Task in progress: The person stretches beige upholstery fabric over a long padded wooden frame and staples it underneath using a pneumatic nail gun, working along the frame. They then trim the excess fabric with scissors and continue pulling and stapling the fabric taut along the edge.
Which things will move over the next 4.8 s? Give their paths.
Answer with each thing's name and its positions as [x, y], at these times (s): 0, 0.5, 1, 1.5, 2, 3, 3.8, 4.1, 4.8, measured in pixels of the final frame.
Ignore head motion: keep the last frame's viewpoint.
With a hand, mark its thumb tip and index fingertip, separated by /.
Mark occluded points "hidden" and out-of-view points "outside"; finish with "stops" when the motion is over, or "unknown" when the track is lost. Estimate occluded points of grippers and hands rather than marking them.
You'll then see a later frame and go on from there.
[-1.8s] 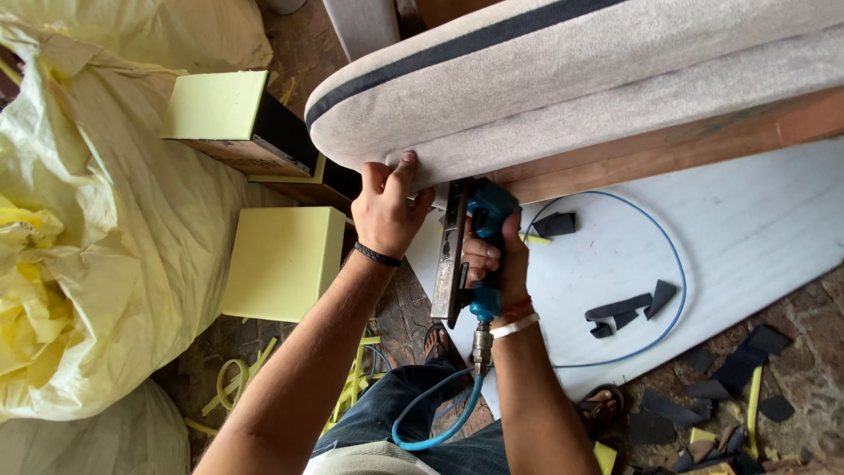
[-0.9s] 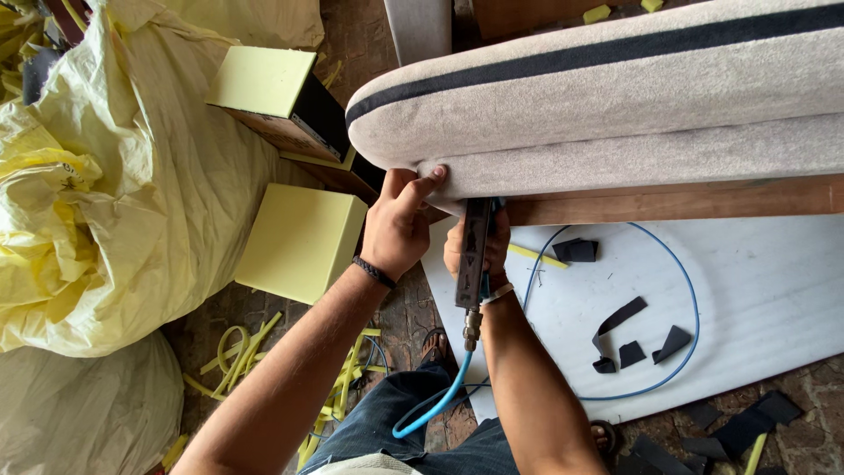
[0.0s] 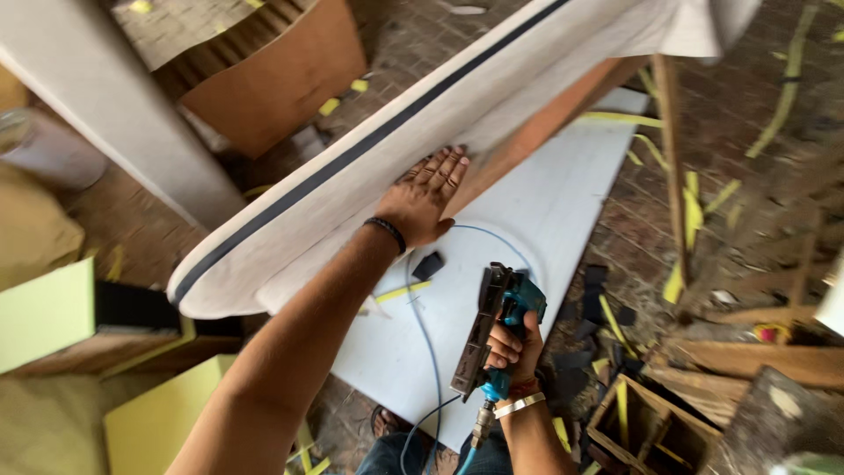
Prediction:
blue pneumatic staple gun: [504, 323] [696, 265] outside [837, 164] [790, 33] outside outside outside outside
beige upholstery fabric: [508, 112] [542, 79] [586, 55] [628, 61] [628, 61] [628, 61] [611, 41] [603, 44] outside
left hand: [450, 223]/[465, 160] [478, 198]/[489, 134] [477, 194]/[491, 133] [691, 199]/[687, 176] [677, 88]/[653, 112] [696, 83]/[688, 94] [727, 44]/[720, 44] [696, 46]/[690, 47] outside
right hand: [535, 313]/[502, 313] [684, 269]/[632, 254] [841, 239]/[778, 210] [741, 221]/[717, 201] [692, 111]/[676, 120] outside outside outside outside

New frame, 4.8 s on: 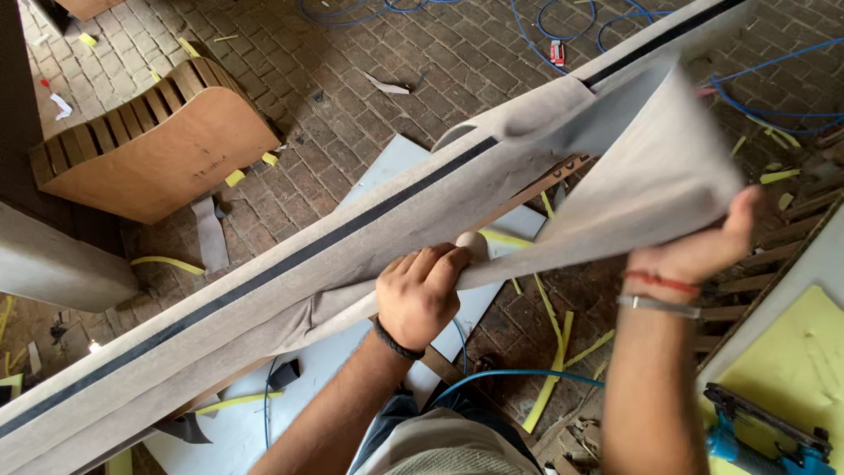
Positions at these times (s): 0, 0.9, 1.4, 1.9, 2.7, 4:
beige upholstery fabric: [593, 211] [603, 77] [565, 114] [476, 150] [443, 248] [455, 236]
left hand: [450, 269]/[468, 252] [432, 163]/[429, 149] [423, 171]/[413, 170] [436, 144]/[425, 139] [313, 304]/[320, 278] [347, 269]/[346, 262]
right hand: [750, 188]/[773, 173] outside outside [426, 217]/[423, 210] [392, 288]/[386, 259] [390, 229]/[406, 220]

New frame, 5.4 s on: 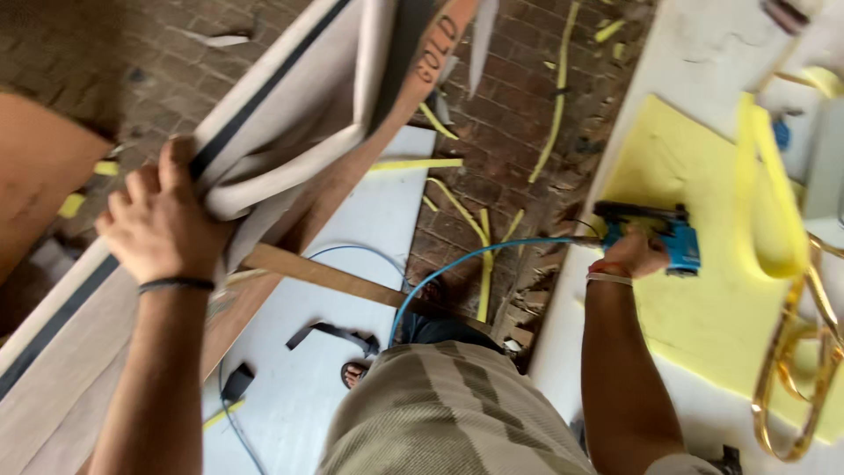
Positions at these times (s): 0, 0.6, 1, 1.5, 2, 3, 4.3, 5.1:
blue pneumatic staple gun: [653, 237] [579, 190] [168, 231] [140, 222] [169, 212] [156, 239] [160, 239] [161, 225]
beige upholstery fabric: [297, 172] [314, 131] [306, 109] [304, 103] [292, 108] [279, 121] [285, 139] [276, 124]
left hand: [217, 215]/[173, 135] [203, 181]/[176, 111] [194, 157]/[169, 92] [209, 155]/[177, 92] [186, 198]/[159, 154] [183, 209]/[145, 154] [232, 239]/[215, 233] [213, 234]/[181, 230]
right hand: [632, 219]/[644, 233] [593, 175]/[591, 182] [295, 217]/[306, 213] [293, 201]/[293, 198] [279, 200]/[278, 195] [259, 231]/[261, 228] [278, 241]/[268, 226] [238, 233]/[236, 230]

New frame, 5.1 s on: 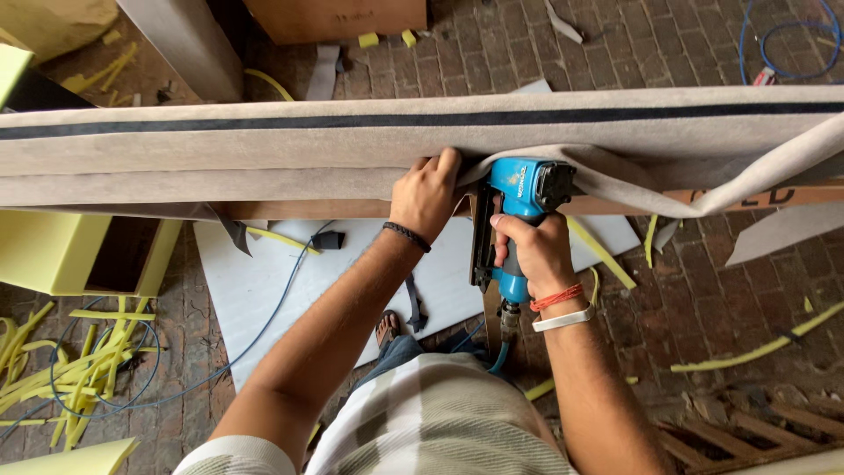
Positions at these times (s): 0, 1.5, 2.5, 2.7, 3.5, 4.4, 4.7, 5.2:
blue pneumatic staple gun: [522, 205] [525, 197] [538, 202] [538, 213] [538, 219] [521, 249] [532, 259] [542, 261]
beige upholstery fabric: [600, 172] [610, 173] [605, 172] [610, 175] [601, 180] [570, 182] [557, 167] [563, 176]
left hand: [465, 189]/[455, 167] [475, 148]/[492, 81] [464, 183]/[459, 151] [472, 198]/[467, 174] [468, 180]/[460, 170] [472, 206]/[463, 200] [456, 169]/[460, 156] [483, 202]/[480, 174]
right hand: [495, 218]/[493, 211] [498, 217]/[498, 210] [507, 219]/[507, 205] [509, 229]/[510, 213] [512, 239]/[508, 223] [492, 264]/[506, 255] [494, 274]/[502, 274] [505, 277]/[510, 282]

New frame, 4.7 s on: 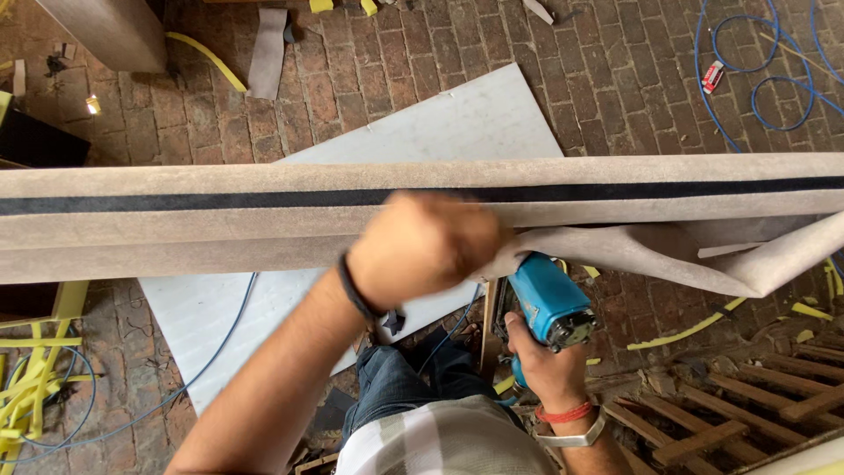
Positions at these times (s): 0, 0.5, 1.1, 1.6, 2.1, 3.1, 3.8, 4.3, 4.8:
blue pneumatic staple gun: [549, 303] [561, 307] [539, 309] [529, 321] [529, 327] [538, 302] [603, 315] [583, 318] [612, 349]
beige upholstery fabric: [620, 251] [621, 256] [618, 257] [615, 263] [615, 270] [624, 263] [626, 266] [647, 275] [646, 269]
left hand: [494, 237]/[498, 222] [522, 272]/[520, 241] [478, 270]/[494, 247] [474, 290]/[498, 256] [474, 308]/[502, 266] [534, 195]/[472, 218] [497, 279]/[515, 262] [507, 272]/[519, 253] [522, 257]/[537, 240]
right hand: [509, 320]/[517, 318] [522, 324]/[527, 329] [511, 325]/[520, 317] [497, 333]/[513, 321] [493, 332]/[509, 318] [509, 319]/[516, 303] [563, 310]/[569, 302] [545, 311]/[544, 323] [564, 343]/[566, 322]

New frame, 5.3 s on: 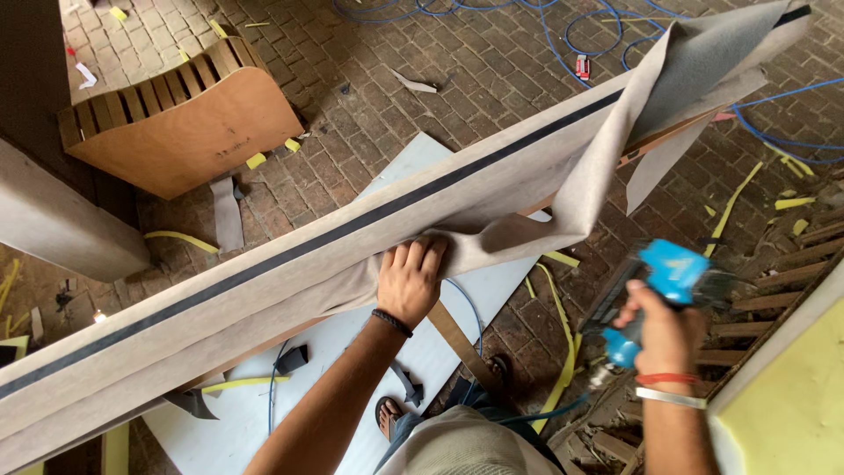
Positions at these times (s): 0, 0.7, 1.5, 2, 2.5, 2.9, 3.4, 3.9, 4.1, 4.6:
blue pneumatic staple gun: [653, 290] [779, 384] stops
beige upholstery fabric: [527, 235] [580, 189] [538, 212] [510, 160] [522, 183] [522, 185] [502, 177] [505, 179] [505, 188] [518, 185]
left hand: [433, 267]/[441, 239] [468, 226]/[476, 210] [484, 285]/[478, 280] [433, 222]/[432, 211] [452, 246]/[458, 234] [466, 285]/[464, 251] [431, 245]/[428, 238] [433, 245]/[437, 240] [437, 250]/[443, 246] [476, 239]/[493, 213]
right hand: [634, 288]/[643, 286] [823, 384]/outside [535, 198]/[542, 195] [483, 192]/[492, 165] [490, 200]/[507, 187] [498, 197]/[511, 188] [487, 188]/[506, 168] [489, 198]/[510, 181] [490, 194]/[524, 167] [499, 187]/[522, 176]

